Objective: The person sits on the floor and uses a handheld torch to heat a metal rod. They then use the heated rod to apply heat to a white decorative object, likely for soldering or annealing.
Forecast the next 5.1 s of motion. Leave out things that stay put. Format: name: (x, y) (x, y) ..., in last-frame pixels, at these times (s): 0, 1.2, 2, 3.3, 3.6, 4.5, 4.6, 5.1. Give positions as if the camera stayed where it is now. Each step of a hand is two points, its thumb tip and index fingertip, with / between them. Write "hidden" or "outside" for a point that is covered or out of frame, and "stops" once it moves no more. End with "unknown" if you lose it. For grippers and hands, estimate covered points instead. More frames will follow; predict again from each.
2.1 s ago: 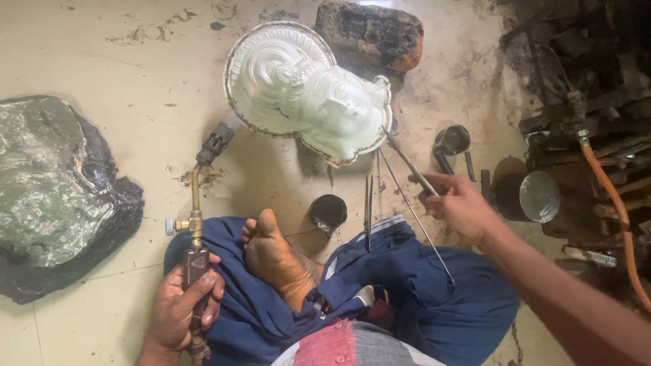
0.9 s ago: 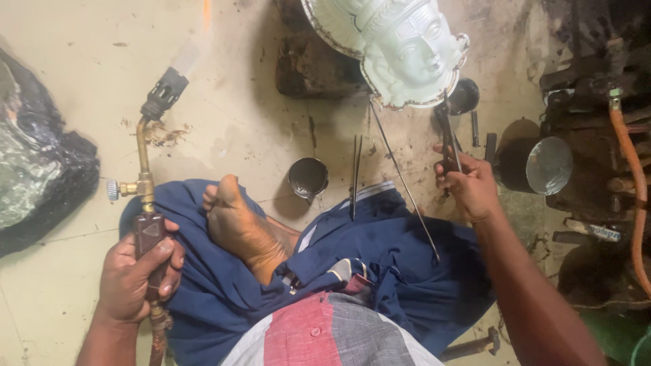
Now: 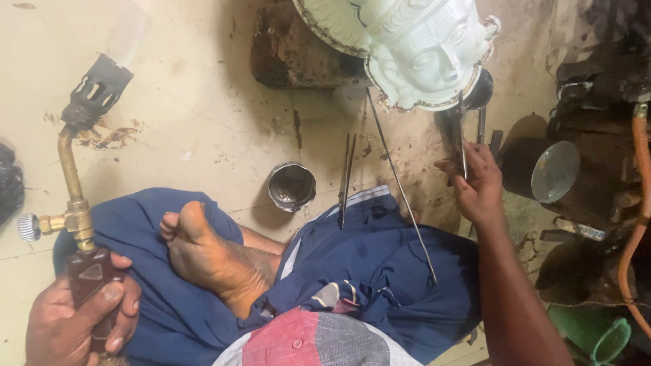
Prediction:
brass gas torch: (80, 222) (96, 217) (249, 203) (402, 225) (418, 208) (399, 191) (393, 192) (382, 185)
white decorative deity face mask: (402, 25) (448, 22) stops
long metal pliers: (459, 140) hidden (506, 231) stops
left hand: (115, 286)/(119, 267) (132, 282)/(136, 257) (262, 272)/(259, 255) (356, 270)/(351, 249) (368, 264)/(364, 241) (356, 227)/(350, 211) (347, 241)/(342, 209) (341, 222)/(337, 186)
right hand: (450, 165)/(451, 139) (446, 188)/(451, 162) (359, 281)/(355, 251) (386, 224)/(410, 221) (422, 198)/(427, 189) (401, 185)/(411, 173) (397, 193)/(401, 184) (389, 187)/(399, 159)

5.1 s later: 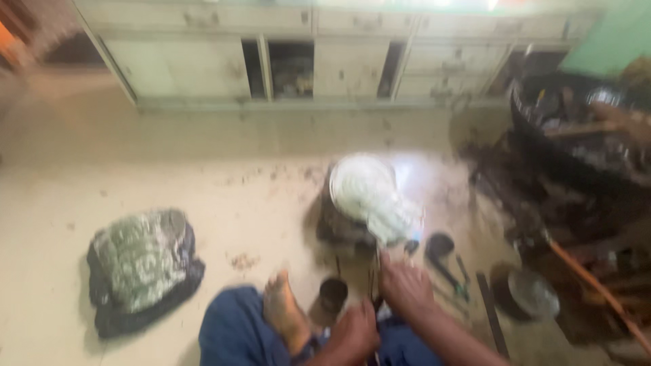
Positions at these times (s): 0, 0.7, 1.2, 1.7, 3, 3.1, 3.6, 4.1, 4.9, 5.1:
brass gas torch: (387, 285) (373, 266) (371, 263) (376, 261) stops
long thin metal rod: hidden (400, 272) (461, 290) (475, 247) (424, 232) (416, 230) (382, 217) stops
left hand: (370, 324)/(365, 298) (367, 289)/(358, 273) (364, 293)/(359, 288) (368, 292)/(361, 296) (373, 295)/(366, 286) (374, 294)/(369, 282) (373, 294)/(370, 280) (373, 296)/(367, 286) stops
right hand: (384, 276)/(386, 259) (400, 284)/(410, 267) (514, 346)/(508, 322) (528, 284)/(526, 280) (411, 259)/(414, 244) (376, 259)/(390, 240) (371, 252)/(381, 238) stops

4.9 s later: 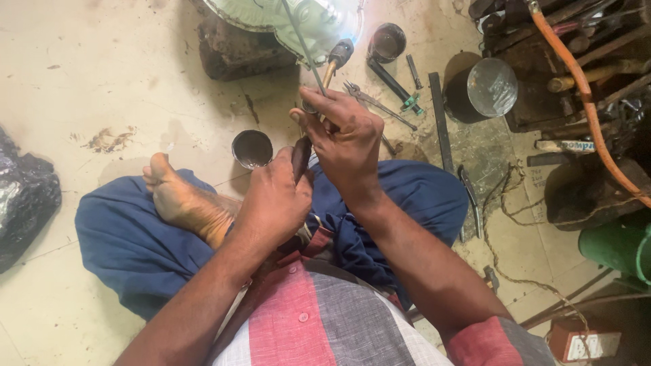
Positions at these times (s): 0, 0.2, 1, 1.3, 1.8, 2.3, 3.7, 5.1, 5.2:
long thin metal rod: (303, 45) (303, 46) (304, 48) (303, 48) (306, 47) (307, 48) (309, 50) (418, 65) (417, 64)
right hand: (292, 113)/(304, 87) (290, 120)/(304, 88) (295, 116)/(306, 88) (294, 116)/(304, 88) (291, 117)/(303, 85) (293, 117)/(305, 86) (291, 121)/(305, 90) (489, 118)/(481, 109) (491, 118)/(481, 109)

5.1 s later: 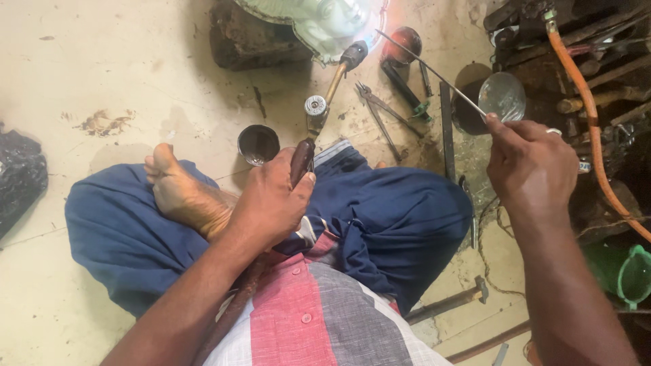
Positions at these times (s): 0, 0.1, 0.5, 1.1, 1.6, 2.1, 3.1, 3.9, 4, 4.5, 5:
brass gas torch: (316, 121) (316, 120) (312, 118) (308, 115) (307, 115) (308, 116) (310, 120) (283, 121) (281, 122) stops
long thin metal rod: (432, 72) (431, 71) (429, 64) (430, 57) (427, 46) (424, 45) (429, 46) (424, 48) stops
left hand: (311, 174)/(302, 161) (310, 172)/(302, 161) (307, 170)/(302, 165) (304, 168)/(298, 168) (303, 168)/(300, 164) (304, 167)/(301, 158) (304, 173)/(298, 167) (281, 184)/(276, 176) (278, 185)/(275, 178) (276, 186)/(273, 181) (279, 188)/(273, 184)
right hand: (497, 132)/(489, 122) (498, 132)/(490, 122) (514, 122)/(496, 106) (513, 105)/(514, 75) (516, 88)/(510, 74) (514, 76)/(508, 65) (512, 94)/(515, 67) (514, 83)/(508, 69) (514, 88)/(506, 79) (505, 90)/(508, 76) (506, 88)/(503, 80)

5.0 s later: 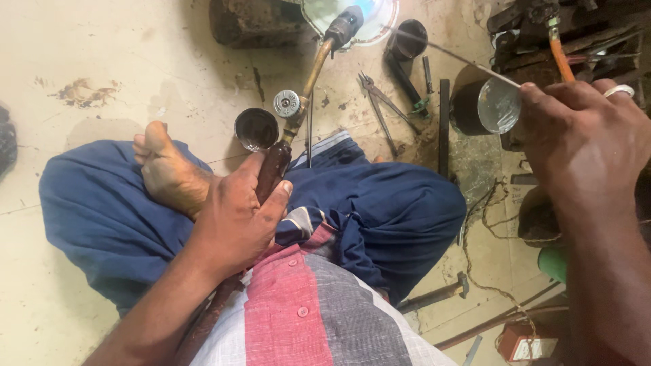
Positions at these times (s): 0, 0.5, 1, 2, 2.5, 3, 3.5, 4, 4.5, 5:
brass gas torch: (294, 118) (261, 120) (229, 128) (246, 139) (166, 67) (251, 132) outside outside outside outside
long thin metal rod: (455, 56) (448, 83) (407, 100) (397, 97) stops
left hand: (286, 185)/(279, 180) (257, 194)/(255, 183) (232, 207)/(231, 194) (244, 189)/(243, 188) (185, 143)/(192, 129) (249, 173)/(247, 170) (227, 38)/(227, 42) outside (296, 9)/(288, 12) outside
right hand: (529, 104)/(526, 94) (537, 142)/(537, 131) (450, 141)/(448, 133) (416, 165)/(416, 157) (408, 163)/(412, 155) (367, 149)/(374, 127) (262, 159)/(248, 129) (351, 172)/(357, 146) (353, 176)/(360, 151) (350, 178)/(357, 155)

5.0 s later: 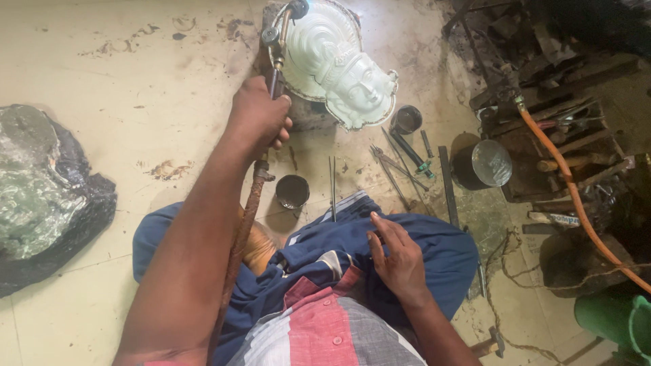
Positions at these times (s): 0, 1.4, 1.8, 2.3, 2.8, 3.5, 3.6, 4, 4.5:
brass gas torch: (278, 51) (266, 148) (253, 86) (315, 62) (349, 118) (271, 145) (265, 149) (257, 152) (243, 98)
left hand: (285, 98)/(281, 103) (264, 193)/(264, 197) (262, 131)/(260, 137) (313, 108)/(304, 113) (337, 163)/(325, 155) (271, 193)/(263, 195) (267, 193)/(260, 198) (260, 197)/(254, 202) (253, 141)/(251, 147)

